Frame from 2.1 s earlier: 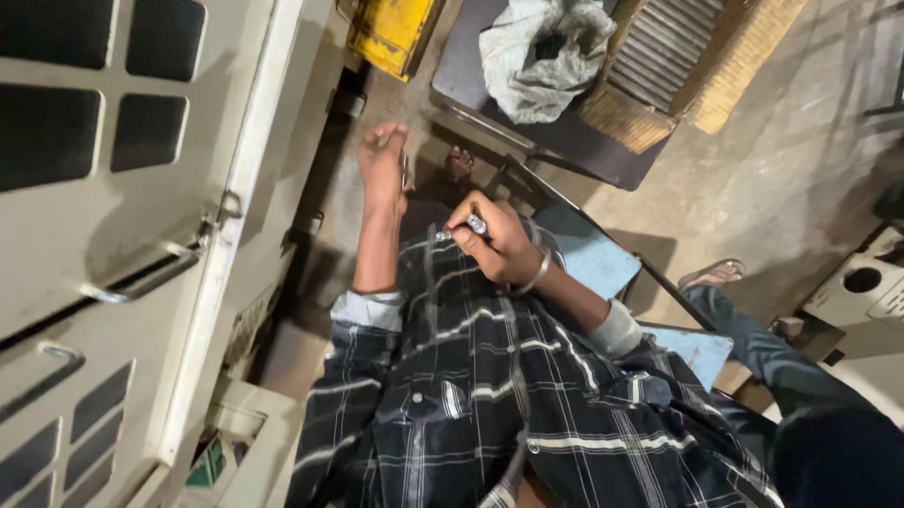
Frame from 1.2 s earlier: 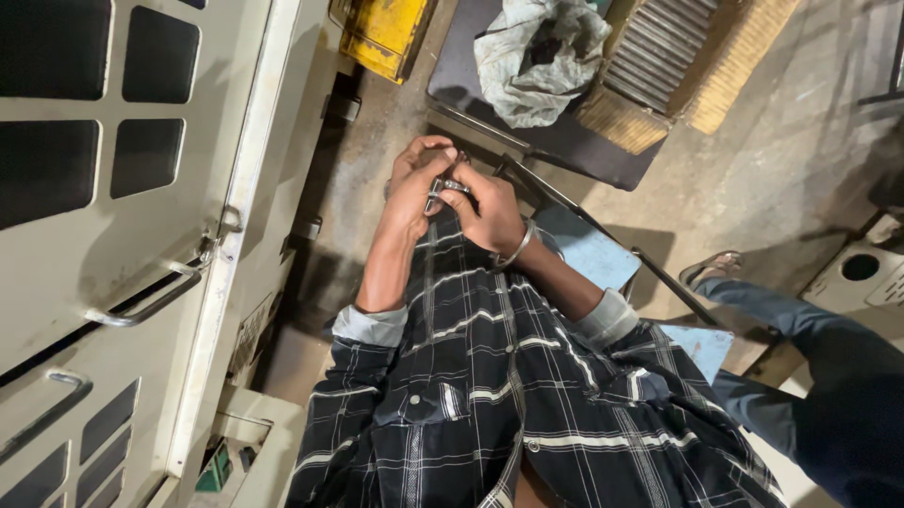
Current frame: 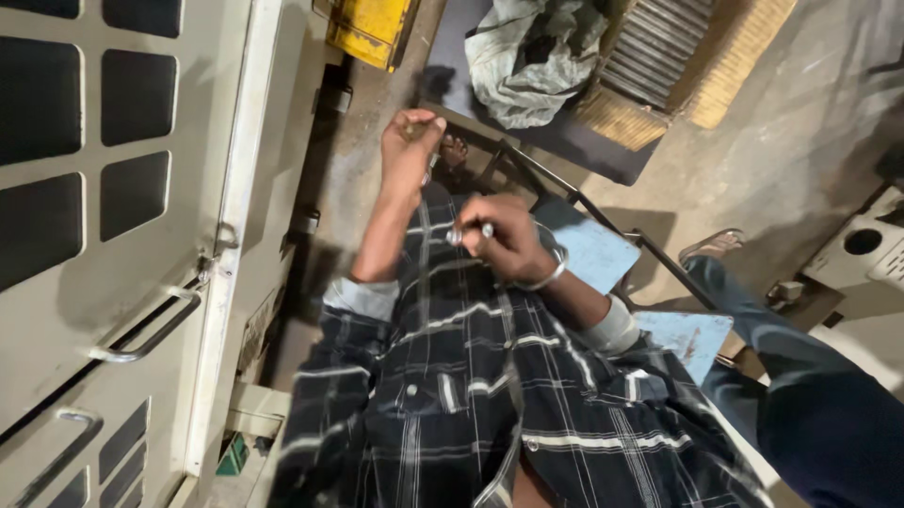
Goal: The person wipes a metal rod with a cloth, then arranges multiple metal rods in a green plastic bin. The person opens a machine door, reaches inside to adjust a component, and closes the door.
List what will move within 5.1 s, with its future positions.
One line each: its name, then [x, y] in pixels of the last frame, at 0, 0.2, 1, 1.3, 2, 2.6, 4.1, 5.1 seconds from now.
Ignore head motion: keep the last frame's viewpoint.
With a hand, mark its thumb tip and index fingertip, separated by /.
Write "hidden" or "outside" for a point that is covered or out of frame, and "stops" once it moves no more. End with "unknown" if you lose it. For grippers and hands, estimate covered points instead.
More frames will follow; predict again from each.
dirty white cloth: [533, 59] [533, 59] [533, 59] [533, 59] [533, 59] [524, 56] [593, 142] [431, 137]
pair of steel rods: [473, 231] [523, 130] outside outside hidden hidden hidden hidden
small notched metal gauge: [429, 165] [441, 137] hidden hidden hidden hidden [473, 63] [473, 63]
left hand: [445, 121]/[439, 118] [441, 101]/[443, 113] [466, 65]/[453, 45] [463, 56]/[450, 44] [443, 41]/[435, 38] [515, 66]/[488, 31] [540, 89]/[592, 102] [392, 156]/[409, 120]
right hand: [466, 227]/[465, 228] [526, 120]/[513, 102] outside outside outside outside [613, 187]/[633, 126] [495, 200]/[500, 163]

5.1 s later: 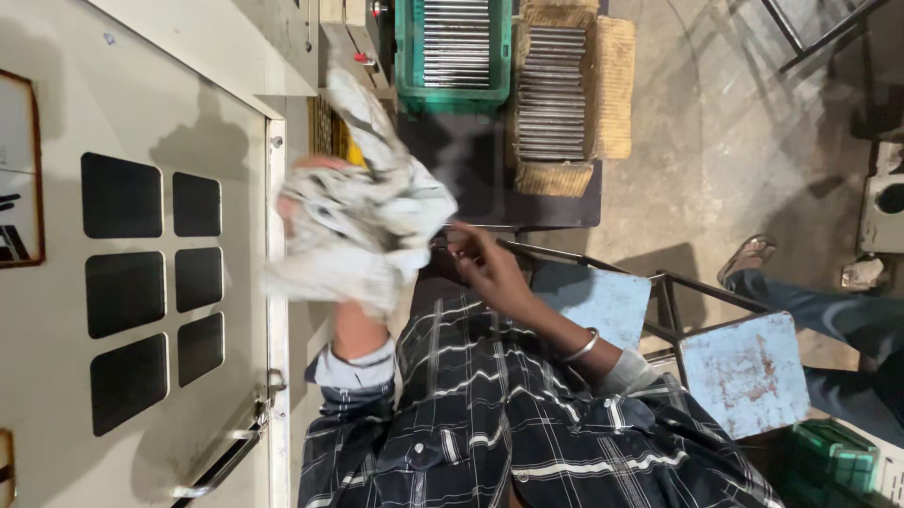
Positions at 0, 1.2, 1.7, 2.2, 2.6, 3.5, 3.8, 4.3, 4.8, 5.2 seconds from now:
dirty white cloth: [363, 214] [516, 175] [462, 239] [316, 246] [418, 255] [379, 247] [332, 274] [513, 195] [459, 145] [462, 142]
left hand: [347, 238]/[351, 212] [440, 204]/[466, 197] [417, 235]/[444, 217] [325, 264]/[338, 236] [408, 263]/[423, 242] [393, 291]/[414, 267] [403, 324]/[379, 273] [478, 280]/[467, 245] [447, 266]/[438, 256] [461, 270]/[452, 257]
right hand: [464, 268]/[458, 239] [510, 139]/[503, 129] [402, 260]/[396, 185] [452, 271]/[437, 230] [433, 281]/[416, 242] [418, 330]/[403, 284] [475, 261]/[466, 233] [510, 205]/[507, 188] [465, 166]/[486, 124] [452, 171]/[453, 128]

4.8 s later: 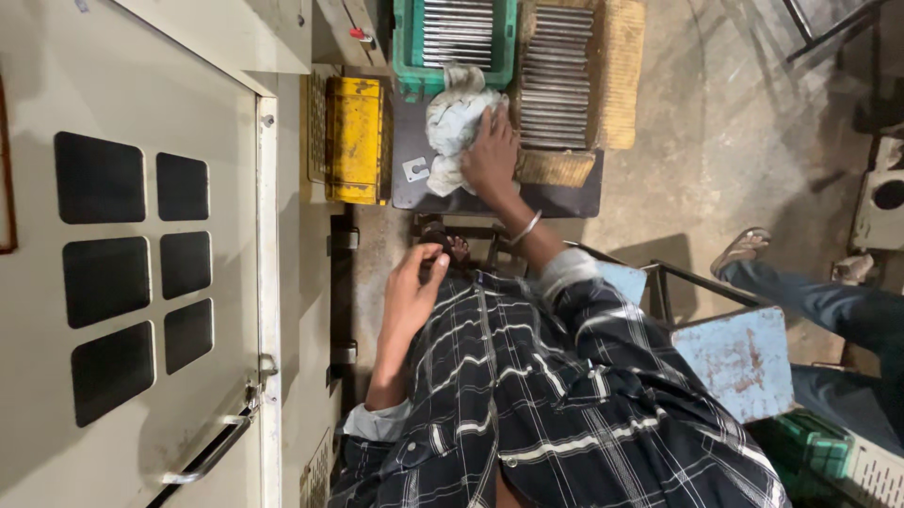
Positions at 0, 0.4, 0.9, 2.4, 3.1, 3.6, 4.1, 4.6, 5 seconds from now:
dirty white cloth: [459, 130] [462, 127] [464, 132] [469, 144] [469, 144] [469, 144] [469, 151] [478, 168] [473, 159]
left hand: [443, 258]/[435, 247] [457, 261]/[449, 248] [454, 265]/[450, 255] [454, 253]/[456, 244] [464, 241]/[462, 233] [492, 191]/[488, 188] [481, 177]/[467, 172] [468, 155]/[465, 135] [478, 140]/[472, 110]
right hand: [465, 151]/[488, 109] [451, 157]/[454, 112] [463, 181]/[474, 143] [486, 176]/[486, 164] [538, 114]/[542, 118] [534, 112]/[541, 117] [533, 111]/[540, 114] [538, 108]/[546, 113] [542, 108]/[549, 117]

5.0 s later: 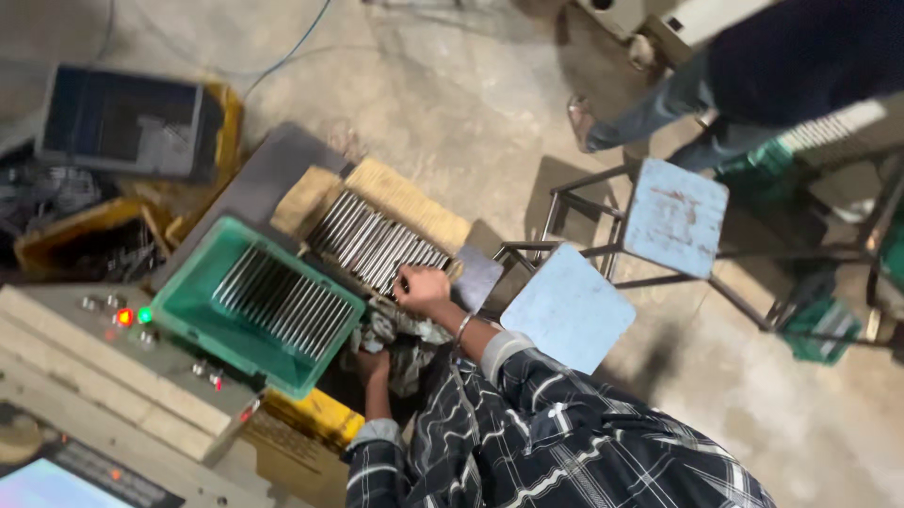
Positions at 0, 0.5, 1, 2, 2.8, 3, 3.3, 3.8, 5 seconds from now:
dirty white cloth: [395, 343] [394, 339] [384, 346] [397, 342] [396, 341] [388, 340] [418, 345] stops
left hand: [385, 334]/[356, 322] [400, 342]/[375, 346] [411, 356]/[374, 351] [404, 333]/[388, 340] [411, 346]/[388, 342] [421, 347]/[399, 335] [398, 291]/[344, 276] [392, 291]/[332, 272] [388, 293]/[341, 275]
right hand: [395, 282]/[404, 278] [410, 309]/[410, 296] [418, 325]/[422, 314] [408, 280]/[417, 275] stops

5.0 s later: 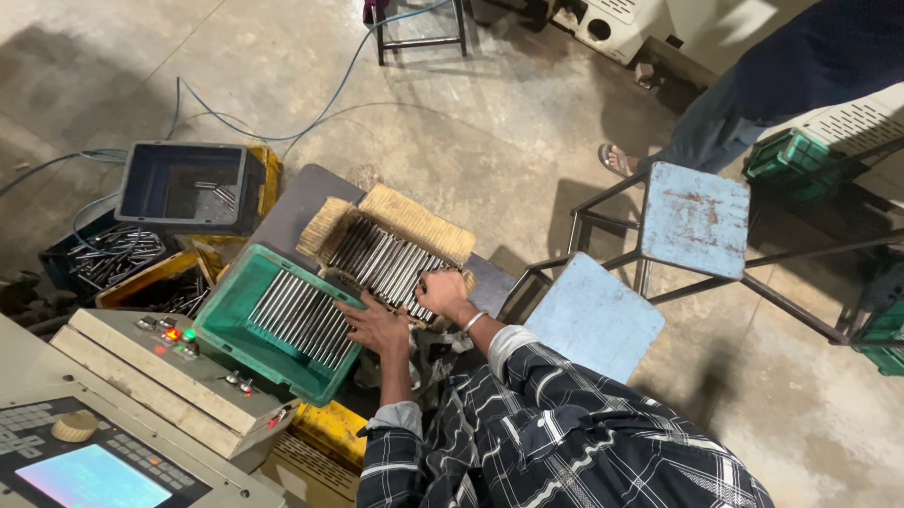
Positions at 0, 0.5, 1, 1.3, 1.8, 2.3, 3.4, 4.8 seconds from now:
left hand: [402, 307]/[357, 291] [404, 305]/[355, 292] [389, 292]/[351, 295] [393, 302]/[356, 289] stops
right hand: [418, 289]/[427, 285] [411, 283]/[414, 288] [432, 407]/[334, 346] [367, 340]/[335, 305] [414, 289]/[419, 268] [418, 287]/[419, 267] [419, 300]/[418, 269] [421, 301]/[419, 268]

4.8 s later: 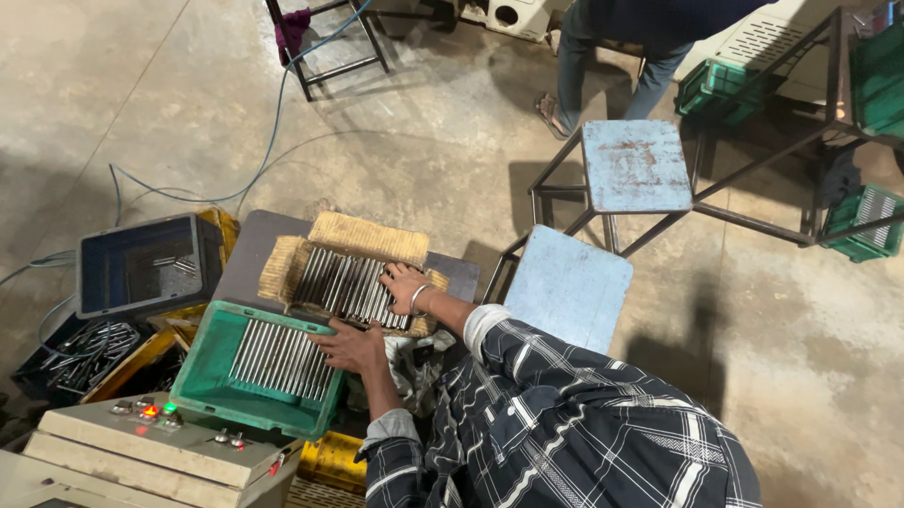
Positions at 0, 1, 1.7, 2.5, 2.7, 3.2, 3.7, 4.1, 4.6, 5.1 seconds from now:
dirty white cloth: [415, 361] [415, 361] [415, 361] [415, 361] [415, 361] [415, 361] [415, 361] [379, 369] [386, 361] [370, 366]
left hand: [372, 321]/[319, 322] [373, 321]/[321, 321] [375, 320]/[323, 321] [443, 370]/[413, 372] [429, 417]/[417, 421] [481, 504]/[481, 494] [404, 388]/[411, 374] [393, 353]/[407, 345] [385, 353]/[404, 352] [406, 348]/[412, 350]

